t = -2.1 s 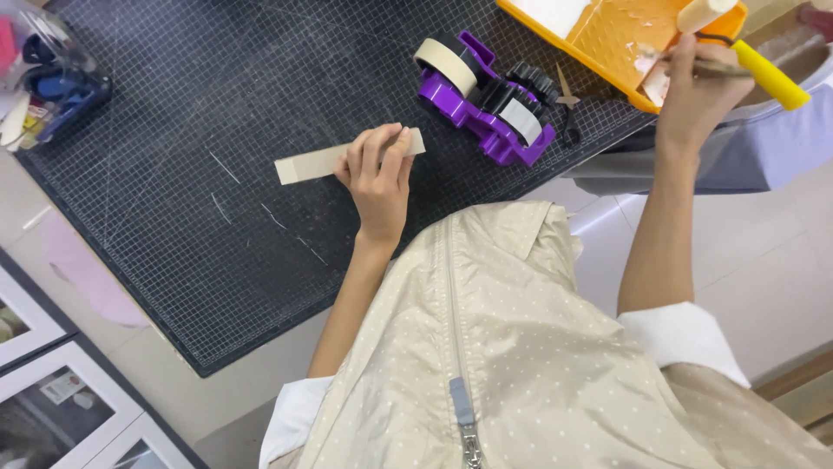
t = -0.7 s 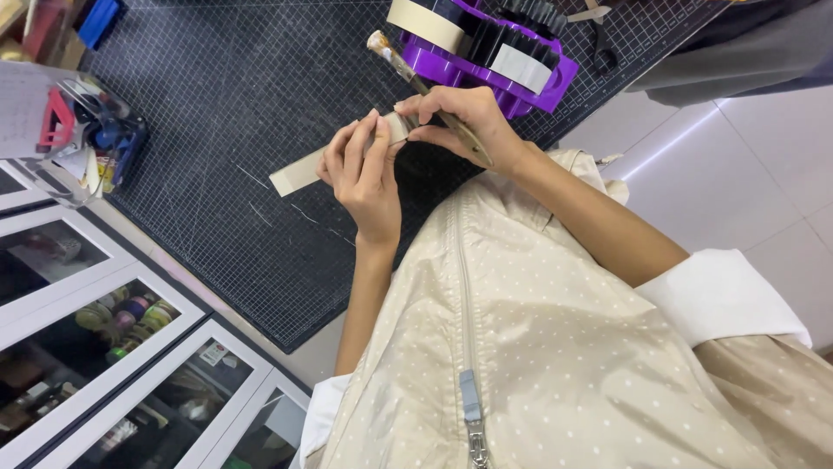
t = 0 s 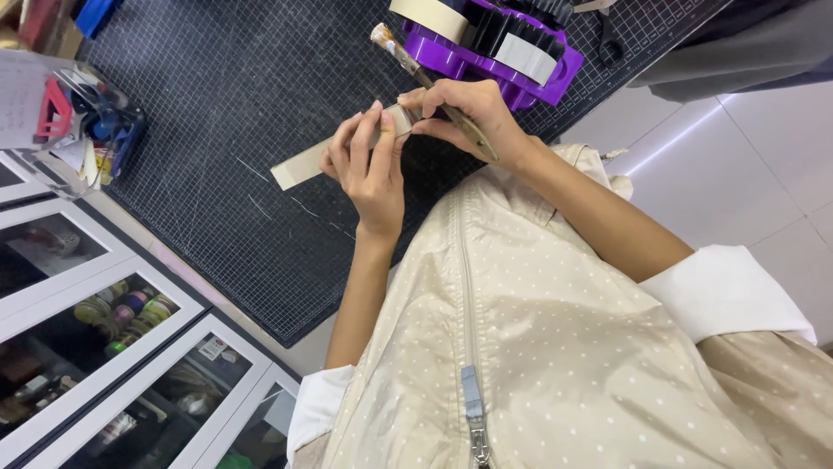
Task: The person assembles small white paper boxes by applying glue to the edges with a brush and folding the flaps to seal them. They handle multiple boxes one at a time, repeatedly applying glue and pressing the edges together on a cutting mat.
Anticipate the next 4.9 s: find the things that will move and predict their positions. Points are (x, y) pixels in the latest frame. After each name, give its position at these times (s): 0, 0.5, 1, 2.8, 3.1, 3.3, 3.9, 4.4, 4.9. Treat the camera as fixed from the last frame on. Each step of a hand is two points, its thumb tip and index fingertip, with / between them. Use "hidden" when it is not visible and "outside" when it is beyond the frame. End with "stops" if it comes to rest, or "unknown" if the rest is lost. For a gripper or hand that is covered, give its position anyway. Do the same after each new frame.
wooden-handled glue brush: (435, 92) (463, 88) (488, 120) hidden hidden outside stops
small piece of masking tape: (525, 57) (525, 57) (525, 57) (525, 57) (525, 57) (522, 56) (410, 110) (401, 121) (402, 121)
left hand: (400, 127)/(390, 116) (414, 117)/(386, 116) (413, 115)/(387, 115) (418, 118)/(391, 117) (415, 117)/(391, 118) (413, 117)/(391, 119) (400, 133)/(392, 123) (405, 130)/(388, 134) (401, 132)/(393, 134)
right hand: (413, 131)/(426, 118) (449, 99)/(424, 87) (460, 115)/(449, 115) unknown

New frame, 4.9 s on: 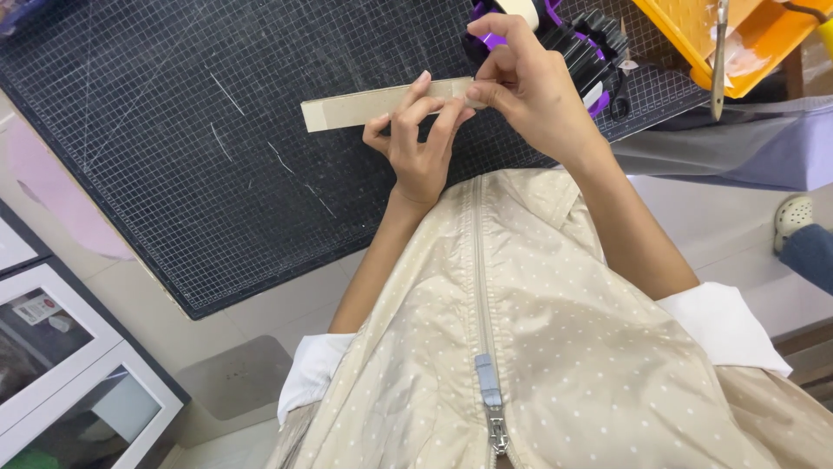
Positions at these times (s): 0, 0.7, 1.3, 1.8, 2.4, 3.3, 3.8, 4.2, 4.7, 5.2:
shallow white paper box: (387, 104) (389, 102) (388, 101) (393, 93) (398, 98) (390, 99) (377, 96) (391, 38) outside outside
small piece of masking tape: (469, 94) (474, 89) (471, 89) (474, 84) (477, 78) (478, 77) hidden hidden hidden hidden
left hand: (468, 103)/(461, 103) (457, 95)/(462, 108) (464, 96)/(462, 87) (473, 81)/(468, 92) (469, 78)/(472, 93) (479, 86)/(479, 90) (468, 97)/(456, 102) (355, 195)/(354, 197) unknown
right hand: (469, 88)/(470, 33) (471, 65)/(474, 32) (456, 56)/(454, 66) (476, 59)/(491, 97) (485, 59)/(494, 99) (476, 54)/(451, 52) (447, 121)/(446, 66) (480, 66)/(471, 42) outside outside

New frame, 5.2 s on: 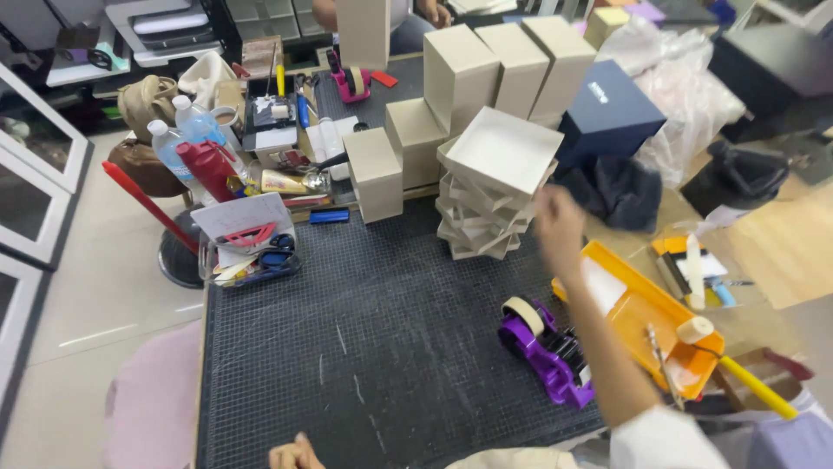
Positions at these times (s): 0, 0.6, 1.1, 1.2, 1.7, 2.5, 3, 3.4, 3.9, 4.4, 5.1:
left hand: (297, 435)/(306, 468) (442, 388)/(430, 440) (410, 370)/(421, 405) (404, 374)/(418, 402) (401, 383)/(416, 380) (261, 247)/(266, 241) (247, 249)/(256, 246) (278, 238)/(292, 234) (286, 230)/(292, 232) (284, 223)/(295, 212) (245, 224)/(246, 221)
right hand: (541, 195)/(537, 199) (421, 432)/(408, 412) (414, 409)/(401, 393) (415, 397)/(400, 405) (412, 396)/(398, 389) (508, 366)/(502, 363) (492, 355)/(487, 355) (489, 355)/(485, 354) (486, 359)/(481, 358) unknown

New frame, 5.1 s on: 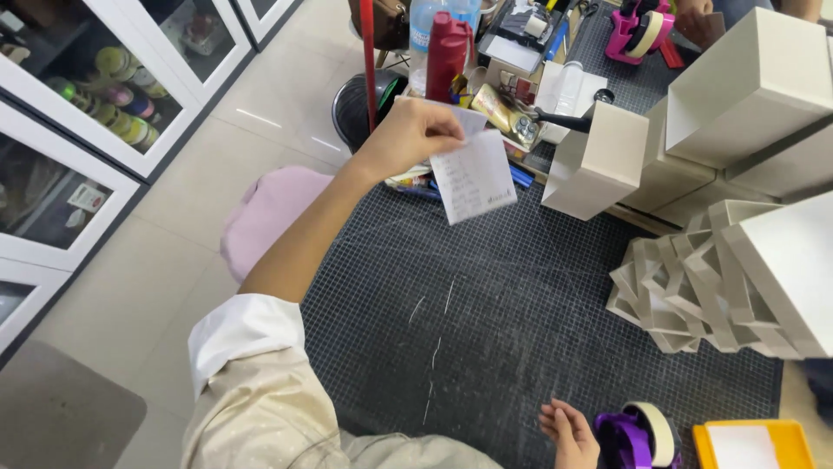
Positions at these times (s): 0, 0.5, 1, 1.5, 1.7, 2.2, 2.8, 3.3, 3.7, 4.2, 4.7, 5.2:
white handwritten note with long list: (474, 177) (462, 275) (450, 317) (449, 316) (448, 311) (444, 302) (371, 148) (405, 171) (409, 166) (414, 170) (415, 170) (415, 162)
left hand: (462, 145)/(465, 142) (450, 235)/(455, 236) (442, 272)/(443, 275) (436, 271)/(437, 275) (433, 269)/(433, 271) (429, 261)/(429, 262) (336, 140)/(345, 131) (391, 161)/(396, 155) (390, 157)/(404, 141) (405, 149)/(405, 115) (387, 143)/(387, 120) (410, 163)/(387, 119)
right hand: (558, 410)/(553, 401) (554, 431)/(546, 421) (553, 436)/(544, 425) (552, 435)/(544, 424) (551, 433)/(543, 423) (548, 430)/(540, 420) (549, 429)/(544, 420) (539, 408)/(532, 404) (526, 401)/(520, 397) (528, 399)/(522, 394) stops

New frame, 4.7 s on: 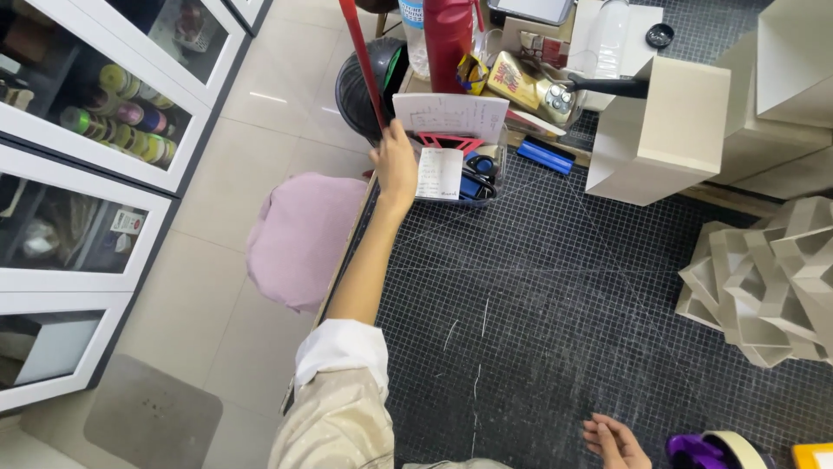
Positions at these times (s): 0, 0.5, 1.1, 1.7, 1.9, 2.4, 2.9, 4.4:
white handwritten note with long list: (439, 173) (438, 162) (358, 135) (449, 109) (446, 116) (449, 128) hidden hidden
left hand: (402, 146)/(398, 121) (432, 163)/(398, 118) (355, 137)/(313, 115) (425, 111)/(431, 105) (423, 108)/(430, 105) (406, 130)/(433, 124) (446, 118)/(447, 88) unknown

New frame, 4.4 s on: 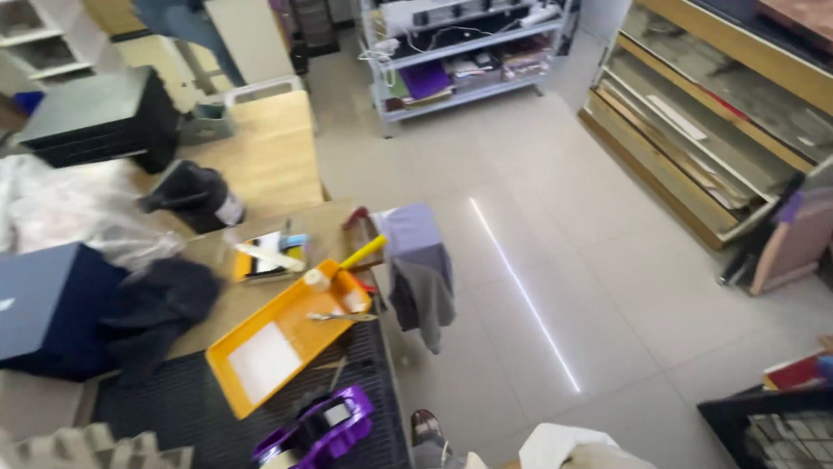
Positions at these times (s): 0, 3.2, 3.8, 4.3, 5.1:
white handwritten note with short list: hidden outside outside outside (758, 62)

